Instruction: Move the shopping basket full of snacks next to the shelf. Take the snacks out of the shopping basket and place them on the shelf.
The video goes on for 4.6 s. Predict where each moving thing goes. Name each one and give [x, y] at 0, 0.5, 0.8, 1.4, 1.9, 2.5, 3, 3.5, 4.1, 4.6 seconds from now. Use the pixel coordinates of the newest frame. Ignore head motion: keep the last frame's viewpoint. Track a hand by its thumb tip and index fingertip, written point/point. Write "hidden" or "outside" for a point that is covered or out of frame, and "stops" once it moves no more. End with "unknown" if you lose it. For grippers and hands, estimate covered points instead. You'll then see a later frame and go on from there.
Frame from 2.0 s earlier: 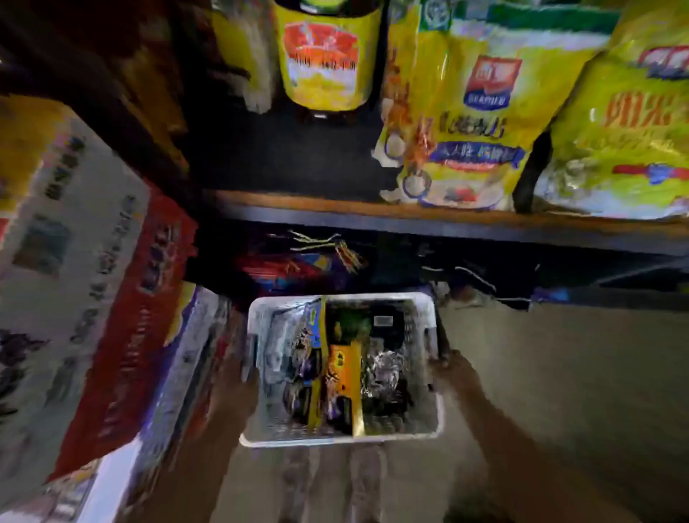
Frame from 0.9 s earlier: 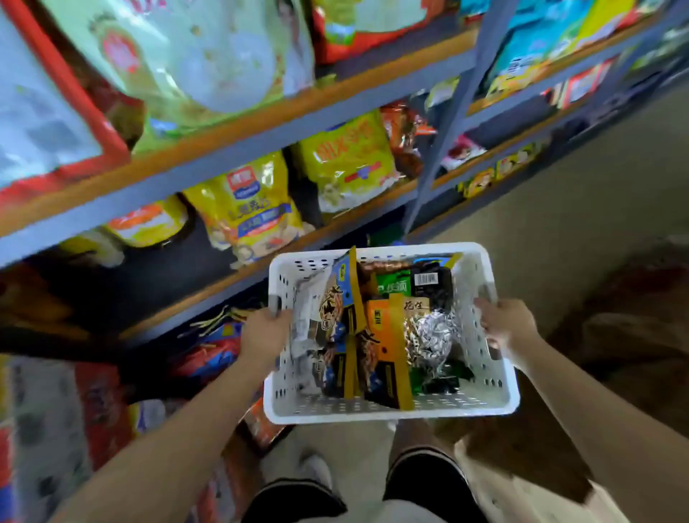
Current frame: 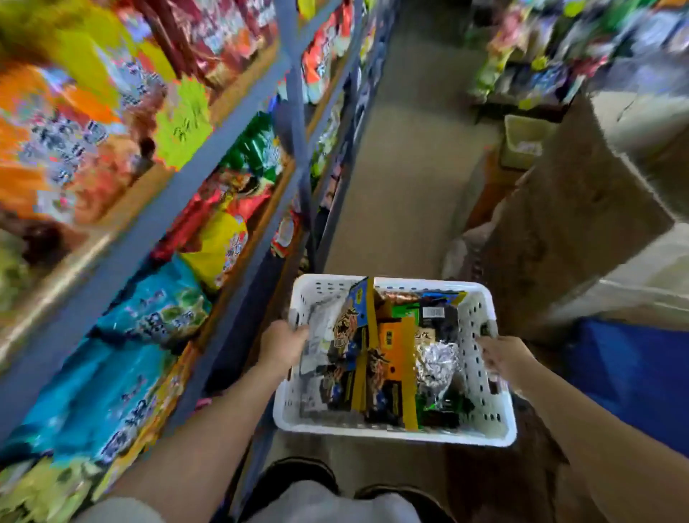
white plastic shopping basket: [393, 360] [419, 206] [435, 147] [476, 74] [530, 48] [592, 59] [624, 100] [595, 164] stops
blue and yellow peanut packet: [340, 328] [340, 328] [340, 328] [340, 328] [340, 328] [340, 328] [340, 328] [340, 328] [340, 328] [609, 139]
orange and yellow peanut packet: [392, 372] [392, 372] [392, 372] [392, 372] [392, 372] [392, 372] [392, 372] [392, 372] [604, 142] [625, 134]
left hand: [306, 326]/[303, 343] [376, 159]/[366, 172] [396, 109]/[387, 119] [452, 37]/[448, 43] [516, 14]/[512, 13] [593, 26]/[590, 21] [631, 69]/[625, 68] [600, 138]/[600, 137] [594, 135]/[594, 137] [607, 138]/[602, 139]
right hand: [477, 339]/[481, 347] [486, 190]/[487, 190] [490, 126]/[491, 127] [519, 60]/[517, 60] [570, 42]/[568, 38] [624, 54]/[621, 50] [660, 95]/[656, 94] [618, 166]/[614, 166] [610, 143]/[609, 144] [638, 135]/[636, 136]

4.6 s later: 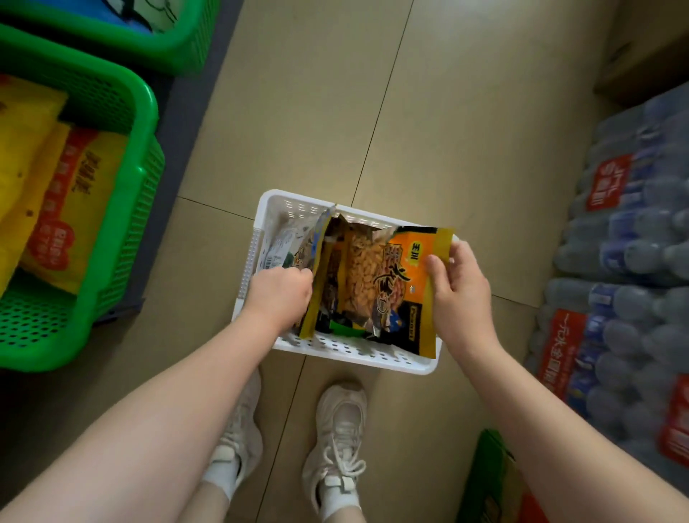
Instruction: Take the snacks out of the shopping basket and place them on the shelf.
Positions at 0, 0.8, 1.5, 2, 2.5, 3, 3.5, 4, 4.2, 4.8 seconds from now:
orange and yellow peanut packet: [390, 287] outside hidden hidden hidden hidden hidden hidden hidden hidden

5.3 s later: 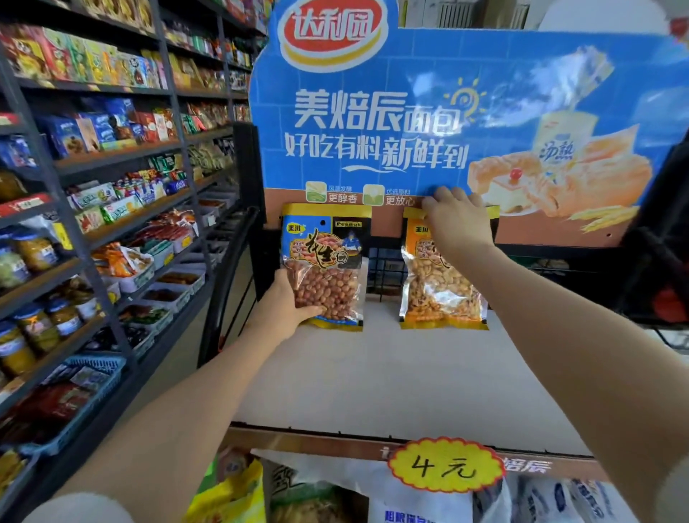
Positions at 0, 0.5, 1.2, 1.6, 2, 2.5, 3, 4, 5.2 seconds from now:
blue and yellow peanut packet: [324, 266] [318, 243] stops
orange and yellow peanut packet: [446, 269] [459, 223] stops
bunch of blue and yellow peanut packets: hidden hidden outside outside outside outside outside outside [336, 347]
bunch of orange and yellow peanut packets: hidden hidden outside outside outside outside outside outside [448, 289]
left hand: [322, 307]/[292, 279] [395, 337]/[391, 313] outside outside outside outside outside outside [287, 311]/[306, 287]
right hand: [442, 218]/[434, 204] [469, 288]/[473, 281] unknown

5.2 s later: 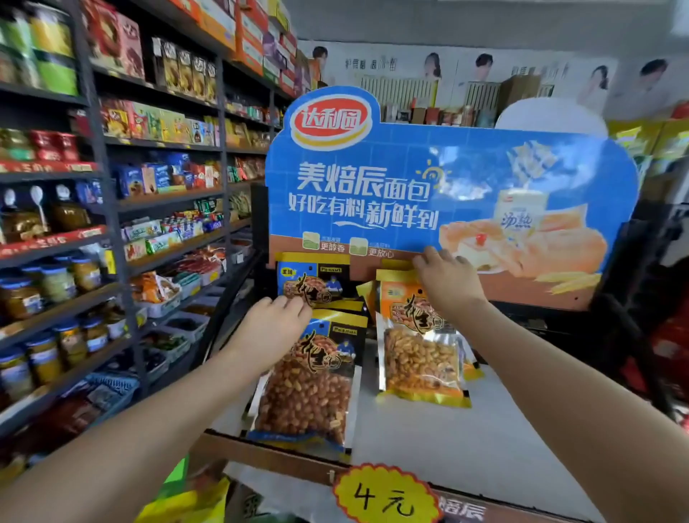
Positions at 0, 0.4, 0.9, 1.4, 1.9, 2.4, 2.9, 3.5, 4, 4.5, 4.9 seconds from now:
bunch of blue and yellow peanut packets: [309, 377] [315, 372] [309, 357] [302, 342] stops
left hand: [270, 339]/[288, 319] [279, 425]/[277, 386] [284, 401]/[290, 345] [349, 495]/[361, 483] outside outside outside outside outside outside outside
right hand: [435, 277]/[421, 259] [341, 304]/[336, 284] [317, 286]/[322, 277] [417, 379]/[422, 374] unknown

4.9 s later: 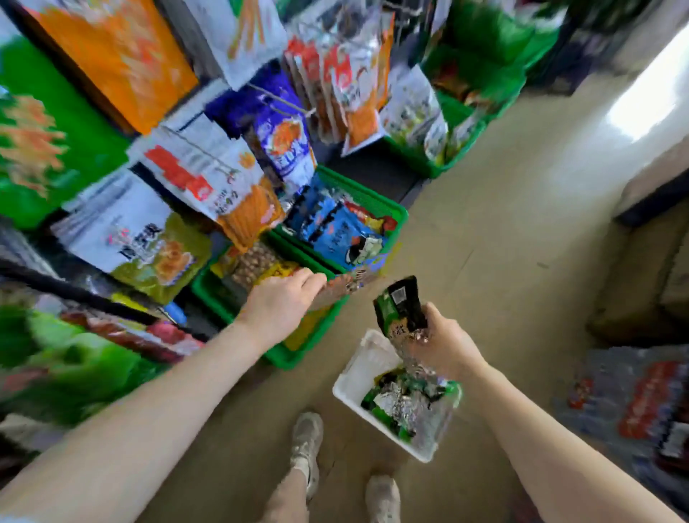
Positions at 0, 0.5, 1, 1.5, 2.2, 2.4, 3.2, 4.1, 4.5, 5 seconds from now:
green and black peanut packet: [407, 327] outside hidden hidden outside hidden hidden hidden hidden hidden
green and black peanut packet: hidden hidden hidden hidden hidden hidden [376, 386] [376, 386] [377, 387] [371, 359]
right hand: [399, 337]/[418, 324] outside unknown

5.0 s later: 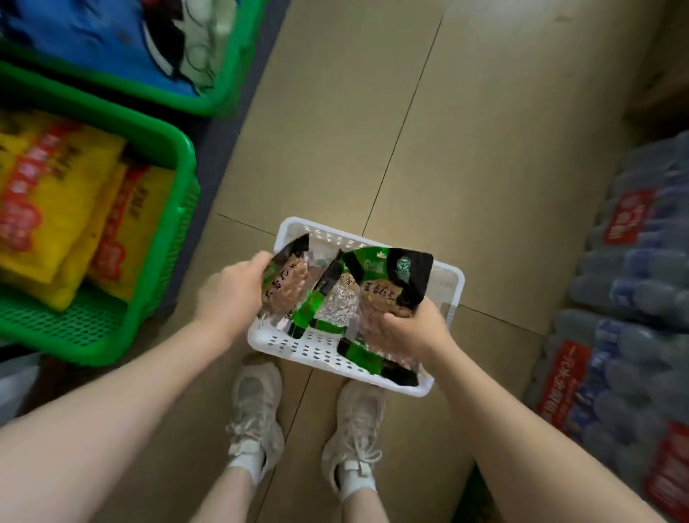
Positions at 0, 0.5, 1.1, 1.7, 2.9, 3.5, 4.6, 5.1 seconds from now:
green and black peanut packet: [339, 299] [339, 299] [339, 299] [339, 299] [339, 299] [339, 299] [312, 288] [320, 293]
orange and yellow peanut packet: hidden hidden hidden hidden [387, 316] [387, 316] [378, 286] [382, 299]

